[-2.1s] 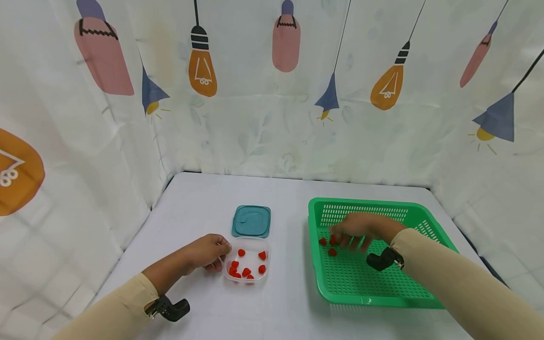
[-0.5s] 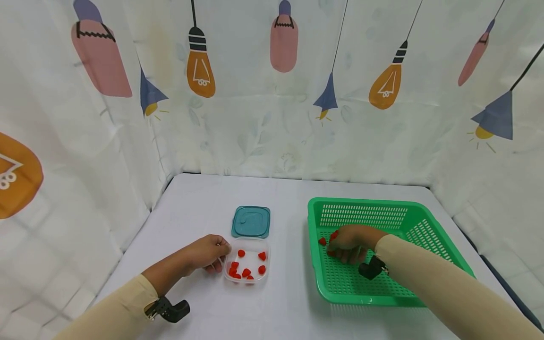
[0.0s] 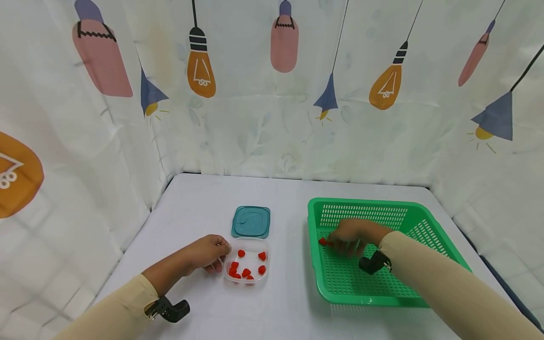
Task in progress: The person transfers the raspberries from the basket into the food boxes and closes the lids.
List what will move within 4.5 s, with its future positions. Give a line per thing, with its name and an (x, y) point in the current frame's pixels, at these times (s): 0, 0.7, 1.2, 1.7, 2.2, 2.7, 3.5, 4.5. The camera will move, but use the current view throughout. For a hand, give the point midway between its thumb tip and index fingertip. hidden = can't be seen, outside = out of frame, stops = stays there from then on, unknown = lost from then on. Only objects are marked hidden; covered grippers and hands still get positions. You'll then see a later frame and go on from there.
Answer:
red raspberry: (329, 244) (328, 223) (324, 210) (316, 202) (302, 201) (288, 200) (266, 212) (241, 260)
right hand: (326, 247) (322, 226) (318, 214) (311, 207) (296, 205) (281, 205) (258, 217) (267, 222)

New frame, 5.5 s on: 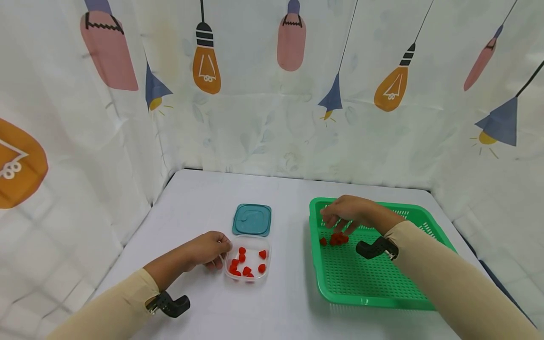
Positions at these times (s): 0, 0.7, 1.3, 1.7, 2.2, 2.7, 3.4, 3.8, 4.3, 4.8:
right hand: (316, 219) (331, 238) (337, 245) (340, 244) stops

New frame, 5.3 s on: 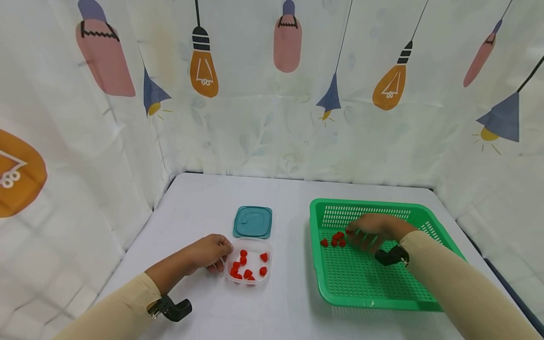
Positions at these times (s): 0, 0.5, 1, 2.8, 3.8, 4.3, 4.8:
red raspberry: (349, 231) (348, 223) (343, 215) (312, 197) (286, 205) (275, 213) (266, 226)
right hand: (343, 236) (341, 226) (336, 220) (304, 201) (277, 210) (266, 220) (255, 232)

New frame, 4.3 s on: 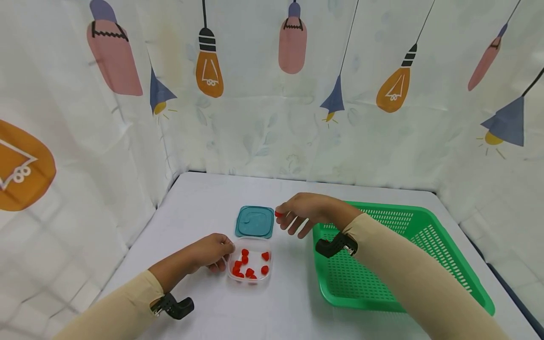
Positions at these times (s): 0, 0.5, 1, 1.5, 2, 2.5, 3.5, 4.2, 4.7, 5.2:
red raspberry: (278, 213) (269, 226) (251, 246) (255, 268) stops
right hand: (269, 220) (258, 231) (251, 243) (264, 233) (282, 224) (301, 222) (327, 229) (335, 238) (339, 242) (339, 246)

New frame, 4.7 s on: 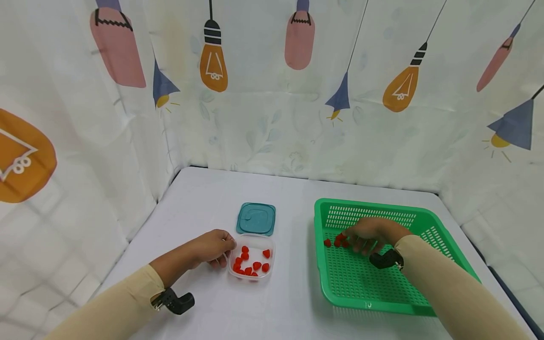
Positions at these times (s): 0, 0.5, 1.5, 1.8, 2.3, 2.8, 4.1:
red raspberry: (345, 244) (345, 243) (344, 239) (346, 230) (346, 222) (344, 215) (331, 205)
right hand: (341, 242) (341, 246) (341, 243) (341, 234) (340, 225) (338, 220) (325, 210)

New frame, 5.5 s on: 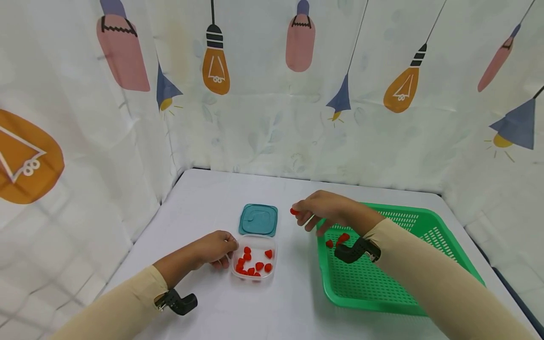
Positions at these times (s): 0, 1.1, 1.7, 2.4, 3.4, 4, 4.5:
red raspberry: (294, 211) (269, 227) (242, 253) stops
right hand: (287, 216) (260, 233) (269, 229) (299, 222) (339, 231) (342, 239) (341, 240)

